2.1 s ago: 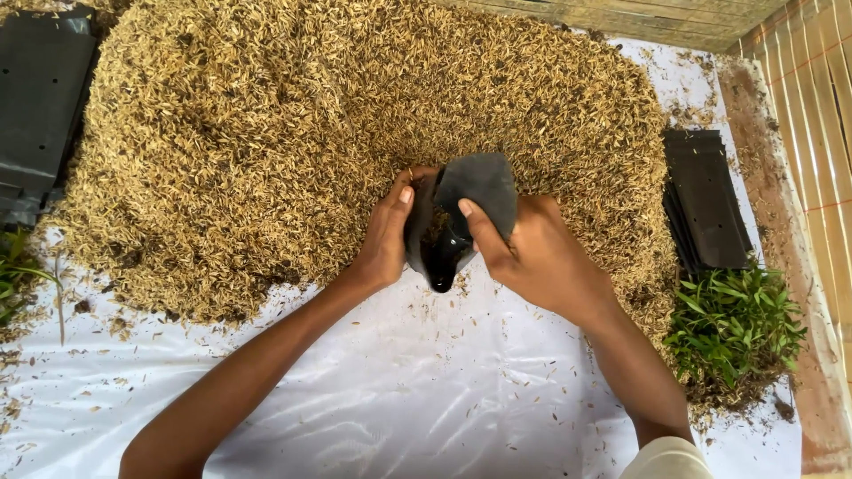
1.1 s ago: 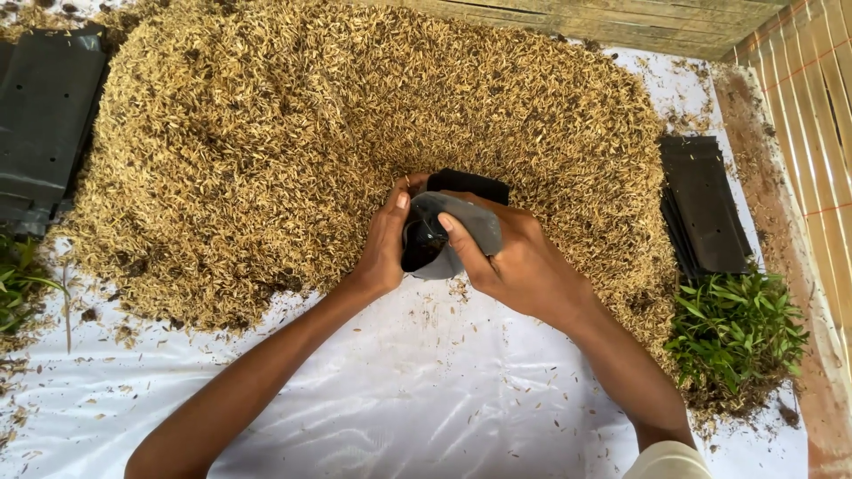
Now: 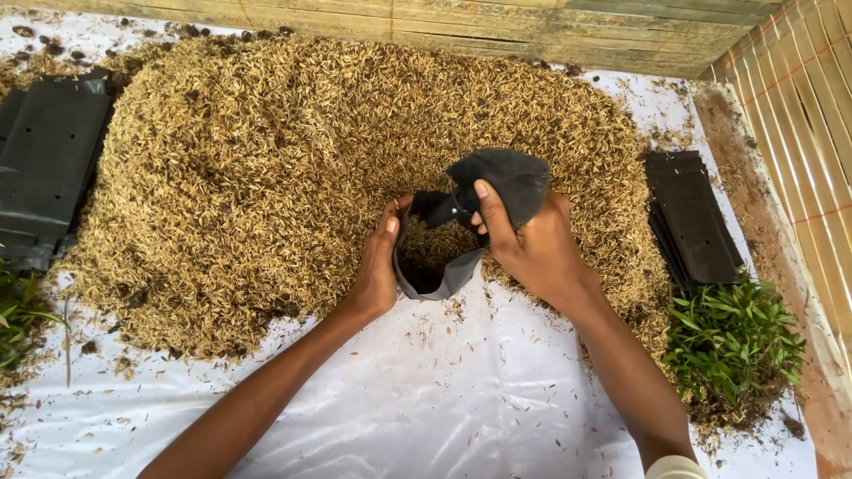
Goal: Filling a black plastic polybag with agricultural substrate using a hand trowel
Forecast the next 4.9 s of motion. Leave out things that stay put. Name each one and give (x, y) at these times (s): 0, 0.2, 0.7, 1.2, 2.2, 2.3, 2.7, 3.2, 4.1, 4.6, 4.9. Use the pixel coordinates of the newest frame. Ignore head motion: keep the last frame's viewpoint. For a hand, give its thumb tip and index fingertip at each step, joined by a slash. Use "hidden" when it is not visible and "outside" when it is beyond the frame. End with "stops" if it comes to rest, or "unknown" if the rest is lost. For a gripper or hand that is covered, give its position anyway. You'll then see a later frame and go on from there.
black hand trowel: (485, 194) (483, 190) (495, 184) (500, 194) (482, 211) (474, 212) (472, 218) (464, 213) (461, 205) (456, 220) (478, 205)
right hand: (485, 188)/(467, 196) (488, 189)/(471, 198) (497, 188)/(483, 199) (499, 202)/(488, 218) (479, 213)/(480, 249) (466, 214)/(466, 248) (453, 217)/(459, 259) (453, 211)/(459, 244) (456, 202)/(449, 221) (446, 219)/(453, 253) (474, 211)/(469, 236)

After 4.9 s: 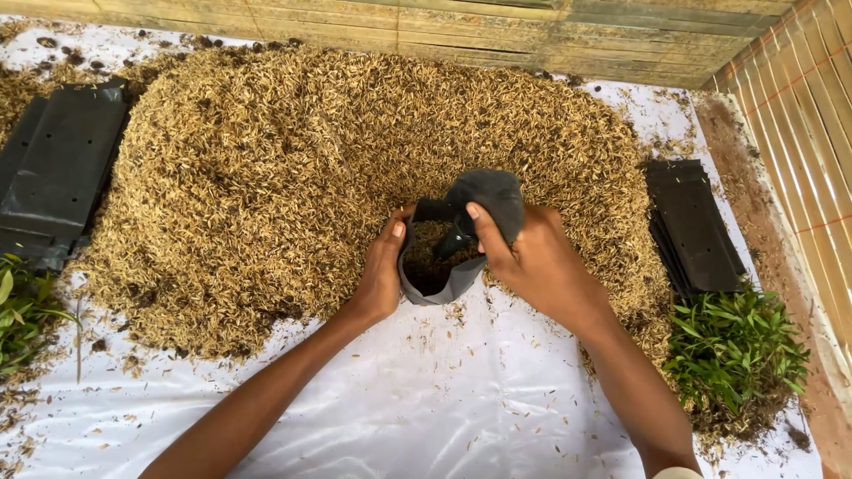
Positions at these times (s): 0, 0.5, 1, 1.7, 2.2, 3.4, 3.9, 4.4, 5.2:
black hand trowel: (479, 212) (485, 197) (480, 204) (551, 206) (478, 194) (448, 179) (450, 163) (445, 167) (535, 213)
open black plastic polybag: (441, 253) (444, 255) (440, 255) (445, 266) (442, 268) (439, 264) (443, 267) (444, 268) (439, 275)
left hand: (403, 226)/(438, 208) (408, 226)/(444, 205) (404, 224)/(432, 209) (404, 242)/(427, 210) (401, 236)/(434, 212) (393, 233)/(422, 219) (399, 232)/(430, 219) stops
right hand: (475, 217)/(470, 241) (490, 205)/(475, 222) (481, 209)/(474, 227) (546, 207)/(536, 222) (508, 250)/(499, 196) (468, 182)/(473, 157) (491, 156)/(491, 146) (489, 161)/(483, 150) (589, 186)/(577, 165)

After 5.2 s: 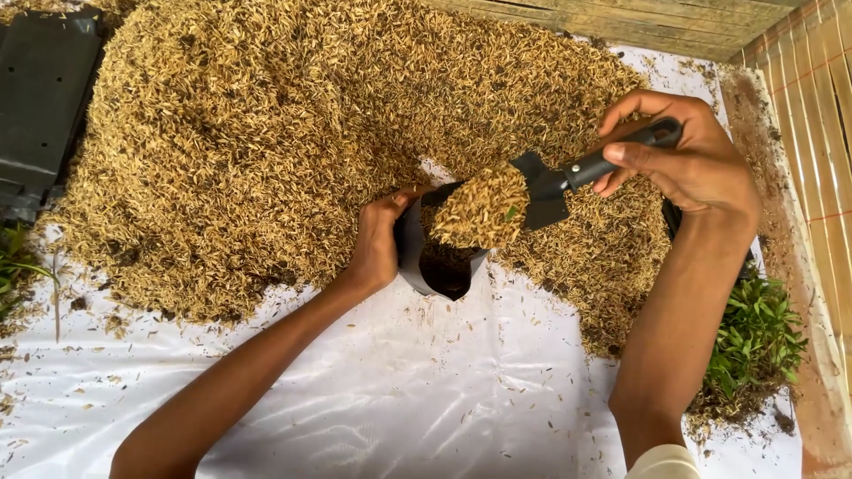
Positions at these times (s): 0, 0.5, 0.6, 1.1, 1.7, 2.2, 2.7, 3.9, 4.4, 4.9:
black hand trowel: (552, 184) (532, 189) (522, 193) (574, 129) (486, 136) (451, 137) (444, 135) (566, 160) (553, 170) (618, 101)
left hand: (394, 194)/(438, 184) (400, 198)/(437, 190) (403, 196)/(443, 192) (399, 195)/(435, 207) (399, 194)/(439, 198) (404, 194)/(422, 234) (405, 198)/(443, 213) (401, 197)/(442, 194) stops
right hand: (615, 157)/(605, 133) (572, 155)/(573, 135) (564, 141)/(566, 125) (646, 82)/(653, 73) (524, 107)/(524, 106) (490, 120)/(487, 112) (485, 119)/(481, 114) (627, 103)/(615, 101) (604, 138)/(604, 120) (756, 74)/(722, 67)

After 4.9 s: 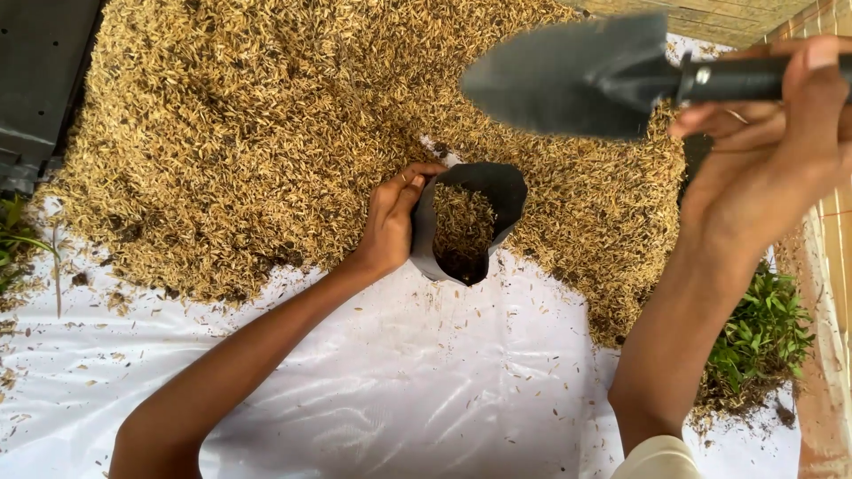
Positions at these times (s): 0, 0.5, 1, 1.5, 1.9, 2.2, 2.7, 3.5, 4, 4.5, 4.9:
black hand trowel: (652, 80) (548, 48) (552, 51) (524, 87) (500, 155) (507, 176) (503, 152) (545, 164) (627, 150) (512, 149) (516, 152)
left hand: (417, 180)/(447, 171) (417, 188)/(446, 170) (415, 180)/(425, 137) (417, 179)/(453, 163) (419, 178)/(425, 218) (420, 179)/(430, 217) (417, 178)/(425, 218) (421, 193)/(455, 186) (415, 173)/(458, 174) (411, 176)/(450, 170) (409, 180)/(414, 203)
right hand: (809, 55)/(771, 46) (621, 64)/(632, 67) (581, 116)/(545, 53) (496, 138)/(503, 93) (471, 174)/(482, 145) (492, 182)/(478, 160) (489, 156)/(485, 147) (509, 164)/(515, 147) (592, 142)/(632, 132) (489, 158)/(487, 145) (491, 162)/(489, 148)

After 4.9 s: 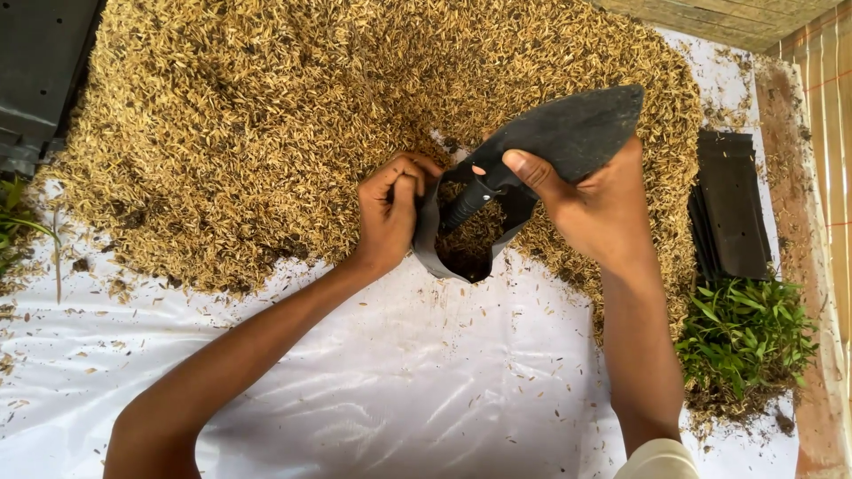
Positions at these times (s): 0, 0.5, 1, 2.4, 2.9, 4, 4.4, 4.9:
black hand trowel: (535, 149) (503, 155) (499, 145) (548, 143) (537, 164) (486, 207) (481, 209) (474, 207)
left hand: (419, 174)/(424, 197) (433, 191)/(434, 180) (413, 186)/(427, 169) (434, 178)/(478, 177) (428, 176)/(469, 173) (431, 169)/(467, 173) (429, 168)/(461, 167) (445, 187)/(452, 158)
right hand: (508, 158)/(508, 143) (485, 168)/(478, 146) (481, 151)/(483, 132) (533, 147)/(526, 134) (522, 169)/(514, 145) (478, 222)/(468, 208) (468, 218)/(451, 200) (464, 220)/(447, 197)

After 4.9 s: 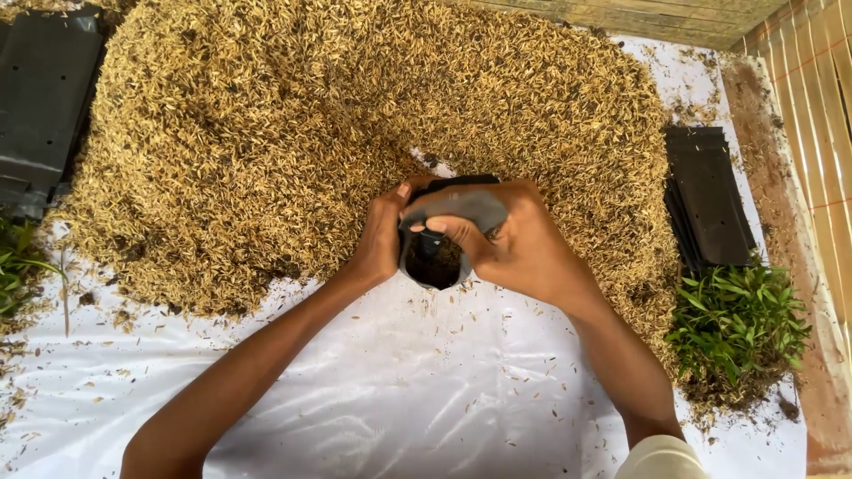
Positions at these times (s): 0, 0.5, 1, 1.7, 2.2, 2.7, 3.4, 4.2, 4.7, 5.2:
black hand trowel: (447, 218) (445, 215) (457, 187) (474, 194) (501, 178) (493, 168) (504, 166) (489, 166) (491, 165) (481, 168)
left hand: (426, 203)/(430, 176) (400, 192)/(436, 191) (411, 188)/(436, 215) (405, 184)/(430, 218) (415, 183)/(447, 204) (413, 187)/(442, 203) (406, 193)/(439, 198) (401, 192)/(424, 218) (394, 189)/(417, 223) (395, 186)/(419, 224)
right hand: (439, 231)/(420, 211) (429, 216)/(412, 202) (446, 186)/(432, 173) (459, 198)/(444, 196) (487, 179)/(474, 169) (480, 171)/(465, 161) (491, 169)/(477, 155) (471, 167)/(463, 147) (472, 168)/(469, 149) (455, 165)/(447, 155)

